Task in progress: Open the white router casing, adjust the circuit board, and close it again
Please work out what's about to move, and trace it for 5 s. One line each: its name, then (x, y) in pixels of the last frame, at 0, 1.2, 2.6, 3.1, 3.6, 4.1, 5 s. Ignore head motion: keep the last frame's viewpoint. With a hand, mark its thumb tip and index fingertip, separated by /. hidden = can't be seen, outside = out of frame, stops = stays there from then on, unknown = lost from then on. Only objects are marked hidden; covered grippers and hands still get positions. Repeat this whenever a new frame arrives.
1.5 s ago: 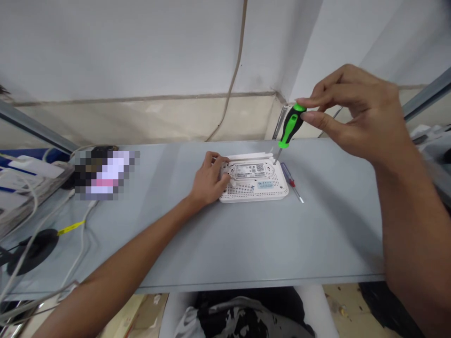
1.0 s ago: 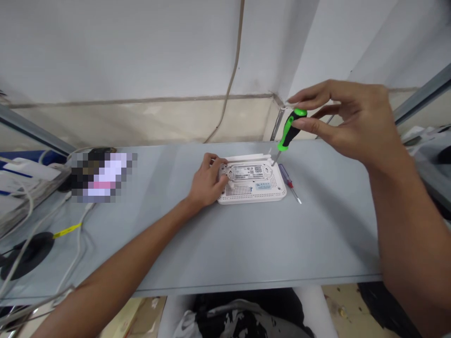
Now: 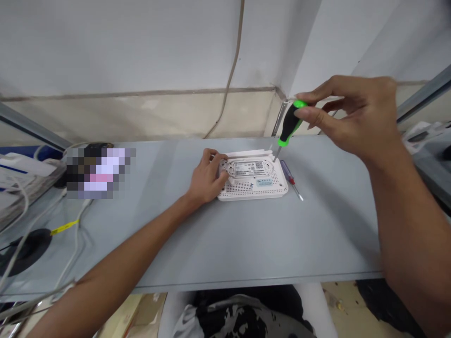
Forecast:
green and black screwdriver: (286, 133) (289, 132) (287, 133) (289, 131) (286, 132) (286, 130) (296, 116)
right hand: (294, 118)/(300, 107) (292, 122)/(297, 93) (279, 130)/(303, 111) (279, 123)/(303, 108) (290, 131)/(288, 107) (277, 130)/(285, 110) (297, 104)/(304, 78)

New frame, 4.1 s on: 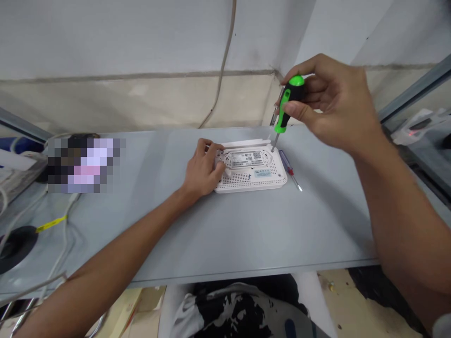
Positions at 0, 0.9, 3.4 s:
green and black screwdriver: (284, 116) (296, 98) (200, 157)
right hand: (274, 116)/(283, 93) (298, 84)/(307, 53) (195, 146)/(189, 140)

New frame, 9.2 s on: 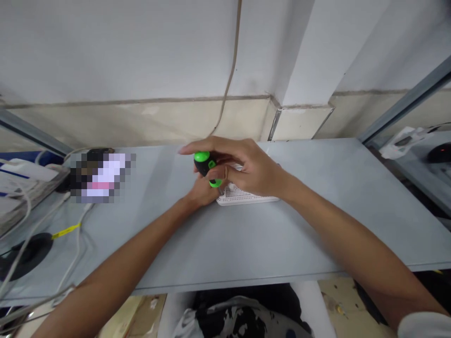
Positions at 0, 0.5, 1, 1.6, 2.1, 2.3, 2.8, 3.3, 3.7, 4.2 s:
green and black screwdriver: (211, 175) (207, 173) (223, 148) (291, 172) (291, 170) (294, 167) (306, 161) (305, 160) (303, 163) (285, 179)
small blue and red screwdriver: hidden (287, 180) (287, 180) (287, 180) (287, 180) (287, 180) (287, 180) (287, 180) (287, 180) (281, 191)
right hand: (207, 172)/(185, 165) (208, 163)/(185, 153) (223, 127)/(205, 100) (284, 156)/(281, 154) (288, 153)/(284, 149) (295, 148)/(293, 150) (307, 141)/(304, 145) (306, 141)/(304, 146) (300, 141)/(297, 147) (282, 157)/(277, 159)

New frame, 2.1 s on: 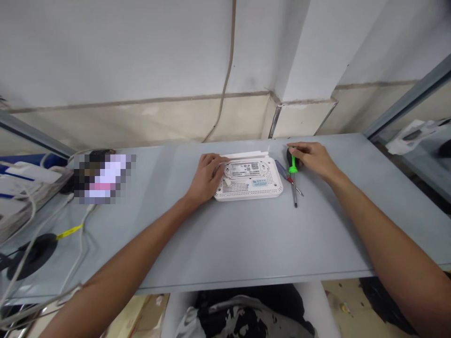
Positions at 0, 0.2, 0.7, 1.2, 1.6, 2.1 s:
green and black screwdriver: (292, 168) (296, 165) (308, 158) (308, 158) (305, 160) (287, 177)
small blue and red screwdriver: (289, 178) (289, 178) (289, 178) (289, 178) (289, 178) (282, 189)
right hand: (290, 151)/(285, 147) (297, 146)/(295, 147) (309, 138)/(306, 141) (308, 138)/(306, 143) (302, 138)/(299, 144) (283, 154)/(278, 157)

